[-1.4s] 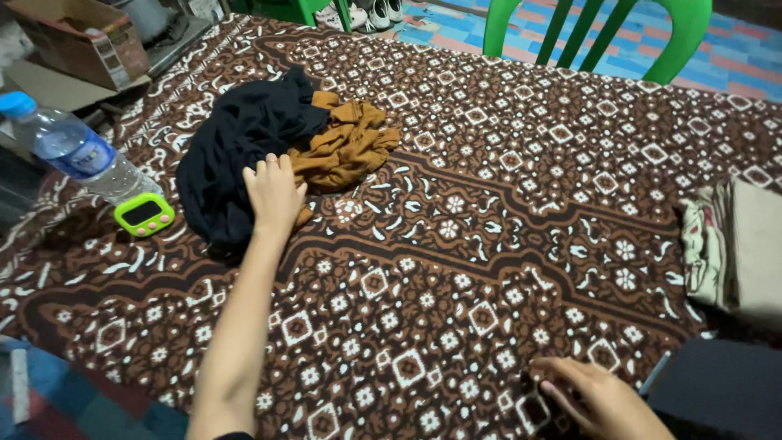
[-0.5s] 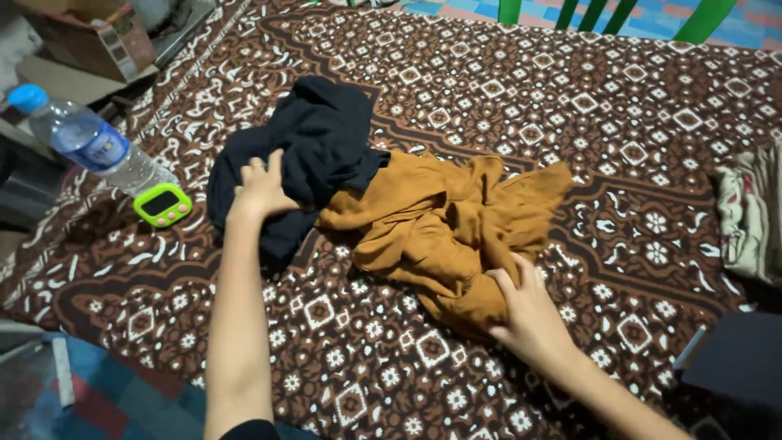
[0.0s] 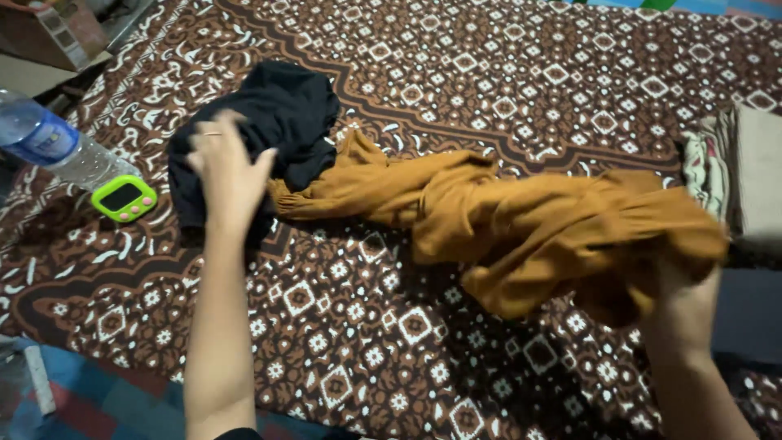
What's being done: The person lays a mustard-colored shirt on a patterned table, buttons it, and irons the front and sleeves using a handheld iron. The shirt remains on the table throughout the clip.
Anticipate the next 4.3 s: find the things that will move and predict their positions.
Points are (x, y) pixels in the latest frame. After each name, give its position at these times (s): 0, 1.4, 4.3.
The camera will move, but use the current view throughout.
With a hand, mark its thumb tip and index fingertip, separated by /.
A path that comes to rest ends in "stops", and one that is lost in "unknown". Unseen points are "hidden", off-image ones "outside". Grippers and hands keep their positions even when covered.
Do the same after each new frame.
mustard button-up shirt: (525, 232) (541, 206) (556, 260)
left hand: (274, 152)/(238, 122) (402, 169)/(414, 144) (378, 96)/(387, 98)
right hand: (652, 241)/(681, 212) outside unknown

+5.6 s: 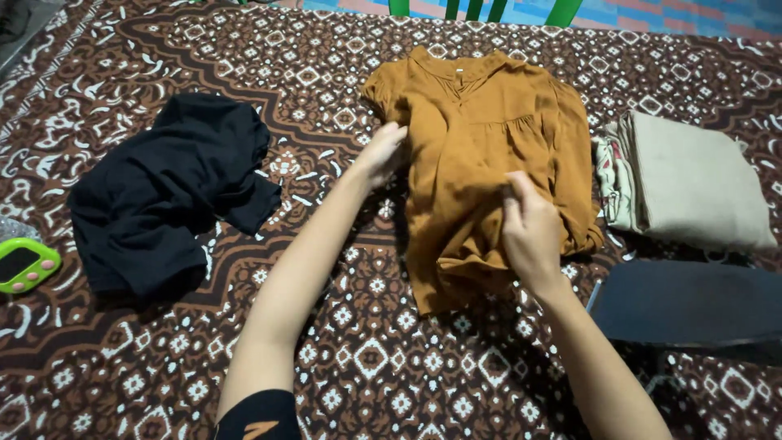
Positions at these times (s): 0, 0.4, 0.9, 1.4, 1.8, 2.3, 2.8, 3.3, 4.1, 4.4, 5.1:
mustard button-up shirt: (486, 165) (486, 161) (502, 157) (480, 145) (440, 168) (452, 166) (449, 161) (449, 158) (439, 170) (432, 164) (420, 166)
left hand: (415, 121)/(416, 123) (344, 105)/(337, 106) (447, 165)/(447, 135) (373, 25)/(362, 16) (305, 124)/(272, 126) (342, 267)/(333, 257) (315, 271)/(285, 267) (320, 262)/(306, 256) (313, 235)/(304, 229) (280, 200)/(289, 196) (244, 227)/(284, 221)
right hand: (509, 199)/(497, 178) (591, 187)/(604, 163) (481, 218)/(489, 192) (550, 195)/(544, 205) (461, 346)/(448, 300) unknown

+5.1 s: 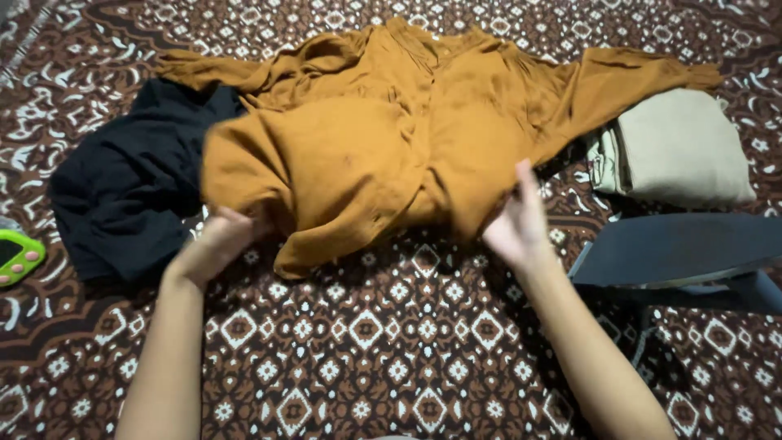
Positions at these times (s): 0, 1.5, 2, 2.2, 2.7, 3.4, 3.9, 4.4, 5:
mustard button-up shirt: (397, 141) (421, 231) (423, 233) (420, 244) (421, 237) (414, 241) (412, 252) (411, 243) (413, 240)
left hand: (222, 212)/(264, 205) (262, 387)/(266, 334) (294, 295)/(287, 280) (348, 351)/(327, 347) (325, 315)/(300, 270) (355, 380)/(346, 353) (368, 396)/(359, 394) (423, 363)/(425, 338) (403, 308)/(396, 303)
right hand: (518, 161)/(488, 162) (621, 397)/(619, 376) (580, 333)/(581, 330) (593, 335)/(585, 314) (552, 352)/(568, 339) (535, 385)/(536, 395) (540, 399)/(537, 421) (464, 323)/(460, 314) (428, 316)/(430, 306)

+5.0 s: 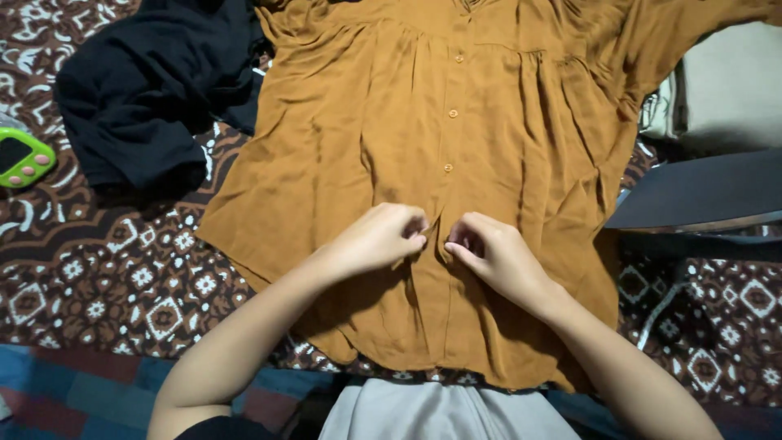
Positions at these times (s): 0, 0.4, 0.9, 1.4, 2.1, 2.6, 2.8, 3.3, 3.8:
mustard button-up shirt: (440, 171) (437, 172) (438, 171) (439, 170) (445, 168) (433, 143) (435, 173) (441, 175) (438, 182)
left hand: (423, 242)/(416, 237) (435, 241)/(437, 231) (443, 239)/(440, 232) (448, 231)/(445, 227) (258, 201)/(219, 189) (180, 196)/(151, 152) (179, 237)/(137, 192) (374, 332)/(386, 312) (407, 352)/(392, 309)
right hand: (449, 250)/(453, 241) (449, 240)/(450, 227) (452, 232)/(450, 220) (455, 229)/(464, 221) (432, 340)/(416, 313) (469, 333)/(456, 292) (439, 379)/(393, 349) (460, 375)/(429, 359) (435, 383)/(451, 364)

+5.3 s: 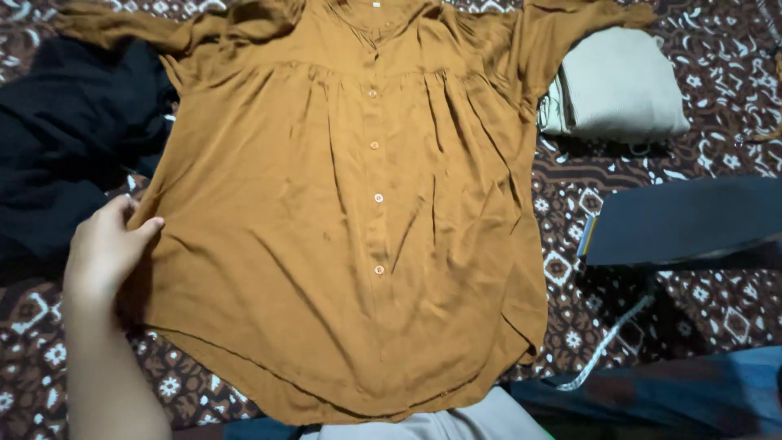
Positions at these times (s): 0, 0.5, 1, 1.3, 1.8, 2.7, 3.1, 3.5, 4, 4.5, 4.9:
mustard button-up shirt: (360, 202) (359, 207) (361, 202) (362, 204) (363, 204) (363, 203) (361, 202) (377, 193) (374, 188) (369, 189) (371, 178)
left hand: (159, 224)/(146, 219) (153, 236)/(145, 244) (159, 234)/(150, 240) (157, 233)/(146, 242) (156, 234)/(147, 239) (136, 258)/(119, 266) (161, 207)/(112, 206) (267, 62)/(245, 26) (235, 8)/outside (216, 1)/outside outside

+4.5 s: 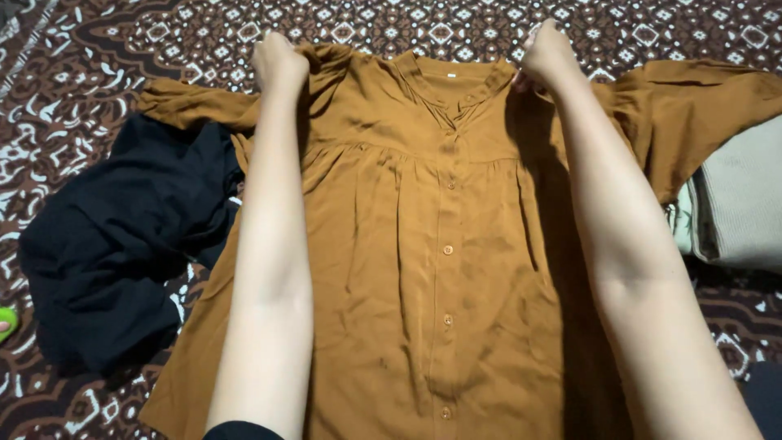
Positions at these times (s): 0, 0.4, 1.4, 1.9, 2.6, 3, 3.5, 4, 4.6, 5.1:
mustard button-up shirt: (434, 269) (435, 249) (442, 319) (446, 296) (442, 300) (438, 319) (438, 319) (430, 282) (438, 299) (438, 299)
blue-grey clothes iron: (764, 409) (764, 409) (764, 409) (764, 409) (665, 374) (590, 243) outside outside outside (581, 261)
left hand: (292, 62)/(292, 53) (286, 49)/(283, 35) (354, 304)/(352, 256) (274, 210)/(245, 200) (269, 151)/(235, 141) (241, 221)/(214, 191) (234, 215)/(219, 195) (230, 213)/(219, 197) (234, 231)/(215, 205) (237, 226)/(219, 198)
right hand: (524, 64)/(530, 45) (534, 41)/(534, 33) (513, 437)/(498, 412) outside (725, 400)/(717, 328) (609, 222)/(605, 190) outside/(658, 396) (737, 383)/(752, 375) outside/(684, 402) (606, 238)/(624, 222)

